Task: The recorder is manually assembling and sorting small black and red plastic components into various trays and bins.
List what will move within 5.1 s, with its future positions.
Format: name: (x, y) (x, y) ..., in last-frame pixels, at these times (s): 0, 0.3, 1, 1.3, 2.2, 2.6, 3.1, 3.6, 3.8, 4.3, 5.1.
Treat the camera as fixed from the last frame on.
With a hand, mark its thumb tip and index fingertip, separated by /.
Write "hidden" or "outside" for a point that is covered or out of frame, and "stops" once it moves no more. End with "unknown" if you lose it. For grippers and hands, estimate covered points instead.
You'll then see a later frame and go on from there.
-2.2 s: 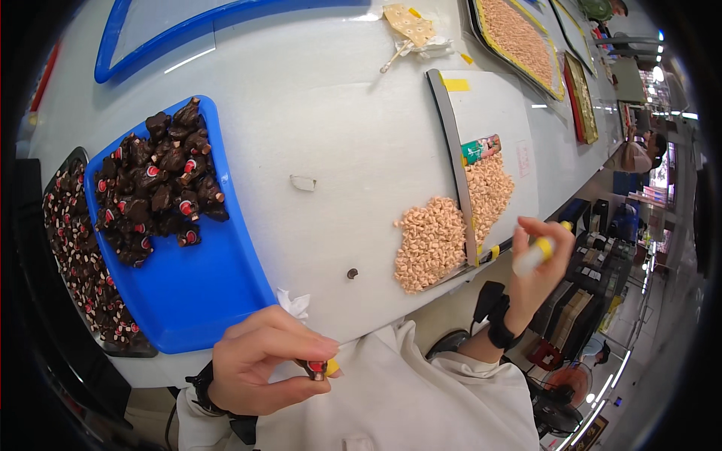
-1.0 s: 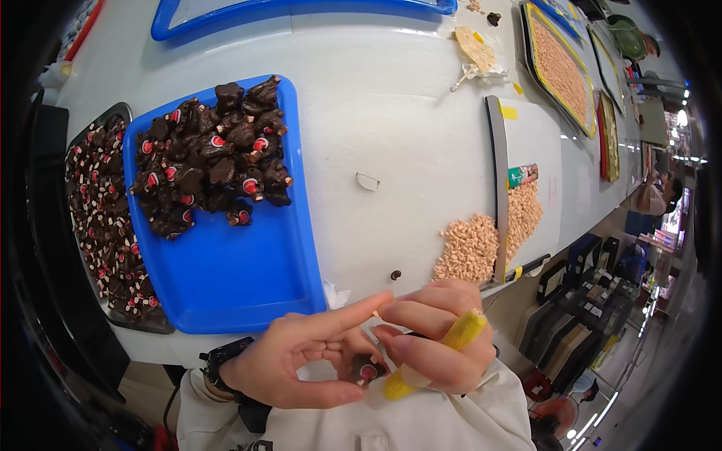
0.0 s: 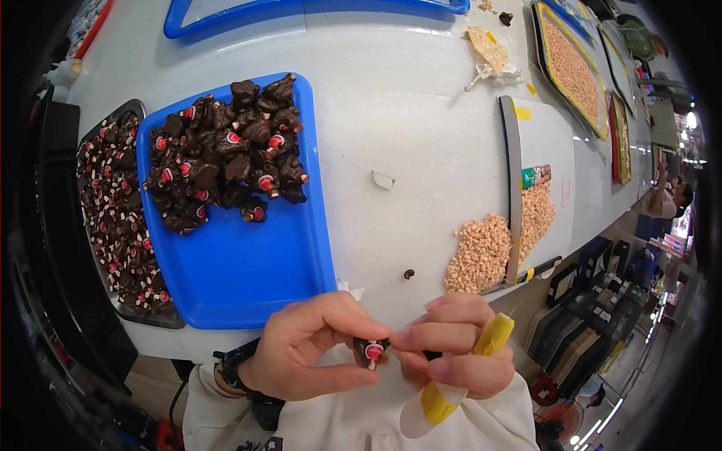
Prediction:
glue bottle with yellow tape: (453, 378) (458, 372) (499, 397) (486, 396) (466, 407) (460, 406) (462, 412) (458, 419) (521, 295) (468, 257) (465, 366)
small dark figurine with red patch: (254, 211) (254, 211) (257, 209) (267, 247) (370, 354) (366, 357) (366, 349) (364, 349) (363, 355) (365, 370) (377, 397)
left hand: (371, 380)/(384, 329) (373, 373)/(384, 326) (263, 262)/(269, 229) (268, 271)/(271, 234) (362, 381)/(389, 331) (354, 381)/(388, 331) (356, 371)/(383, 324) (347, 369)/(370, 322) (344, 378)/(372, 328) (353, 396)/(381, 336) (365, 415)/(403, 309)
right hand: (401, 359)/(415, 361) (396, 365)/(415, 360) (489, 447)/(492, 384) (474, 420)/(465, 385) outside/(443, 401) (470, 450)/(438, 395) outside/(439, 399) outside/(444, 403) (495, 284)/(513, 267) (464, 266)/(462, 242) (398, 355)/(422, 352)

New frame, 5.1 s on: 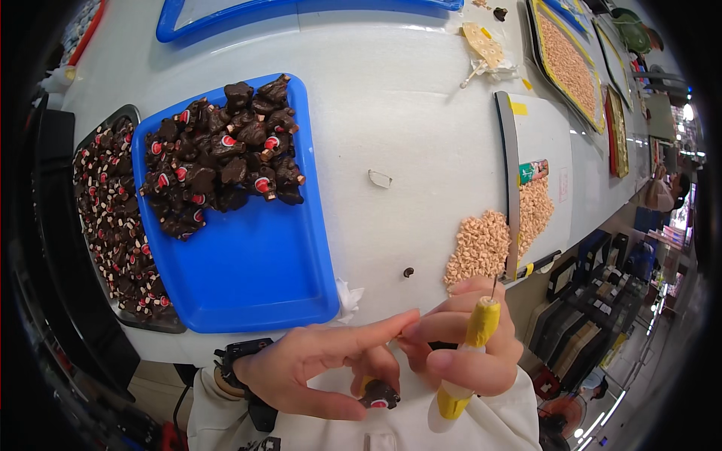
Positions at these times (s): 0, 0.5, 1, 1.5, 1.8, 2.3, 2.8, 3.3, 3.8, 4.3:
glue bottle with yellow tape: (466, 363) (484, 385) (458, 377) (568, 272) (570, 273) (576, 291) (568, 263) (476, 360) (471, 347) (469, 380)
small dark figurine with red patch: (380, 396) (374, 352) (374, 341) (371, 354) (375, 340) (385, 351) (380, 352) (385, 381) (386, 370) (353, 344)
tiny beige plastic part: (400, 334) (405, 350) (388, 331) (388, 335) (388, 337) (389, 341) (384, 343) hidden hidden hidden
tiny beige plastic part: hidden hidden hidden hidden hidden hidden hidden (405, 328) (407, 320) (388, 368)
left hand: (369, 414)/(404, 307) (369, 379)/(383, 318) (372, 368)/(379, 318) (369, 377)/(381, 331) (370, 366)/(386, 318) (376, 376)/(394, 320) (372, 379)/(390, 324) (369, 406)/(404, 318) (375, 396)/(404, 311) (362, 366)/(346, 349)
right hand: (399, 354)/(423, 350) (413, 350)/(473, 380) (395, 349)/(423, 361) (558, 247)/(576, 248) (555, 246)/(572, 244) (559, 255)/(582, 254) (555, 244)/(572, 241) (400, 357)/(428, 344) (401, 343)/(432, 329) (396, 382)/(423, 379)

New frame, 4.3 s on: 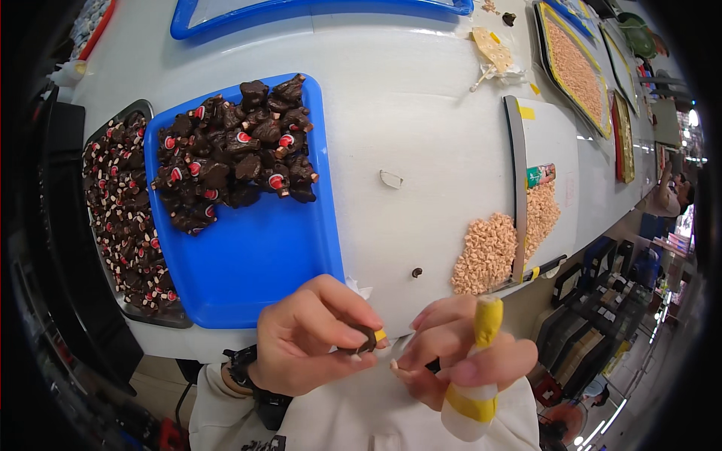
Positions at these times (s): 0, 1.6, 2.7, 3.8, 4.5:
glue bottle with yellow tape: (476, 374) (501, 402) (455, 206) (462, 219) (462, 219)
large black plastic bin: hidden hidden (204, 355) (240, 338) (254, 402)
left hand: (369, 363)/(354, 344) (167, 282)/(130, 244) (216, 394)/(222, 387) (279, 348)/(276, 333) (302, 411)/(294, 398)
right hand: (403, 378)/(430, 375) (462, 421)/(505, 344) (488, 218)/(459, 168) (466, 337)/(462, 323) (313, 371)/(290, 371)

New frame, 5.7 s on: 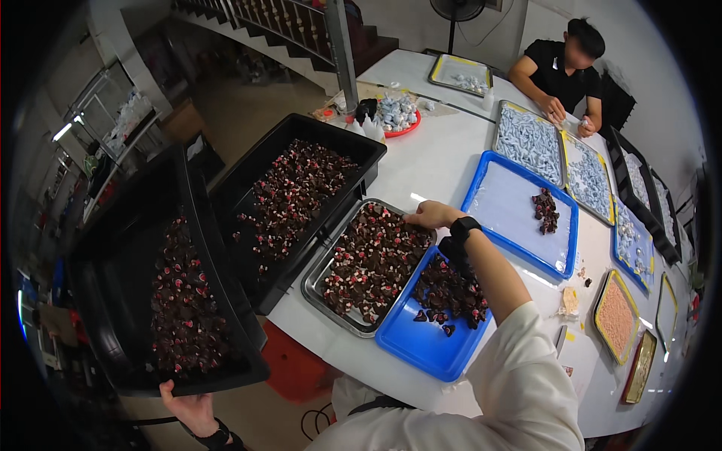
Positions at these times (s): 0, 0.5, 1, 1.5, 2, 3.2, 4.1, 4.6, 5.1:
large black plastic bin: (164, 282) (162, 303) (166, 291) (180, 282) (187, 279) (188, 281) (201, 260) (202, 263) (211, 258)
stainless steel tray: (369, 266) (371, 265) (375, 264) (374, 261) (406, 247) (311, 87) (424, 208) (365, 265) (384, 278)
left hand: (169, 377)/(172, 359) (169, 376)/(179, 362) (164, 373)/(170, 361) (172, 367)/(178, 355) (179, 364)/(183, 351) (182, 363)/(186, 346) (176, 355)/(183, 336) (176, 355)/(181, 339) (179, 340)/(192, 323)
right hand: (407, 218)/(420, 221) (407, 208)/(418, 215) (414, 210)/(422, 220) (408, 202)/(410, 213) (441, 179)/(439, 190) (333, 27)/(352, 30) (471, 161)/(474, 174) (395, 205)/(400, 213) (319, 430)/(325, 402)

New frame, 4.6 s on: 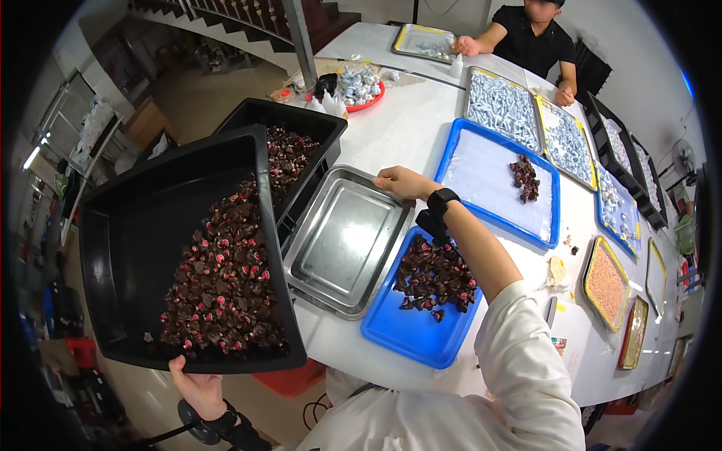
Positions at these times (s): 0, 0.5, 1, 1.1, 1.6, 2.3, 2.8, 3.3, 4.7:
large black plastic bin: (192, 259) (199, 253) (196, 259) (201, 249) (226, 252) (269, 189) (264, 175) (289, 154) (278, 173)
stainless steel tray: (349, 241) (365, 298) stops
left hand: (180, 355)/(182, 338) (181, 340)/(190, 320) (179, 333)/(186, 317) (181, 336)/(187, 319) (220, 350)/(216, 329) (279, 278)/(279, 266) (288, 281)/(287, 265) (297, 280)/(288, 259) (288, 286)/(292, 275)
right hand: (373, 180)/(378, 187) (329, 399)/(330, 371) (469, 449)/(465, 435) (449, 364)/(440, 337) (333, 320)/(336, 287) (402, 243)/(398, 238) (325, 241)/(327, 198) (371, 270)/(373, 249) (344, 258)/(344, 226)

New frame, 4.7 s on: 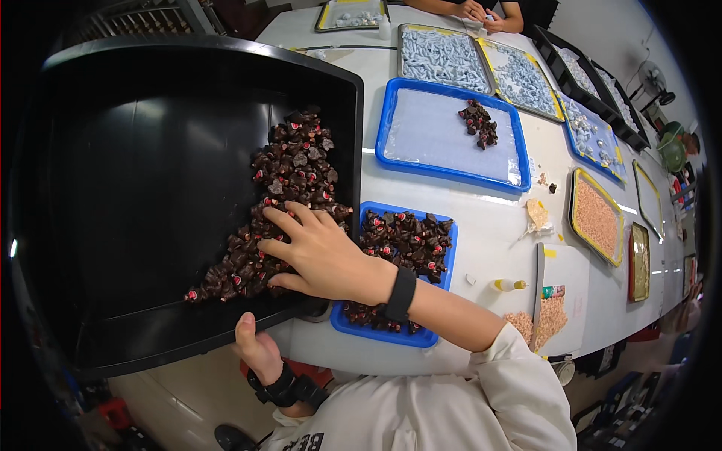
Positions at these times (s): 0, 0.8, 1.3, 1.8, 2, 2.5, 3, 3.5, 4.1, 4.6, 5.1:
large black plastic bin: (197, 203) (213, 189) (208, 198) (211, 198) (213, 197) (210, 196) (220, 186) (212, 197) (220, 202) (215, 202) (214, 202)
left hand: (241, 316)/(244, 302) (238, 312)/(238, 299) (241, 314)/(235, 297) (240, 313)/(234, 296) (243, 314)/(226, 294) (246, 313)/(222, 291) (238, 307)/(226, 285) (235, 309)/(230, 289) (232, 310)/(238, 296) (231, 307)/(236, 289) (231, 307)/(234, 287)
right hand: (279, 277)/(268, 243) (390, 278)/(379, 265) (374, 305)/(368, 286) (369, 322)/(367, 317) (356, 301)/(354, 288) (285, 237)/(288, 197) (293, 269)/(294, 224) (322, 259)/(305, 244) (394, 288)/(387, 267) (325, 358)/(319, 347) (327, 354)/(325, 343)

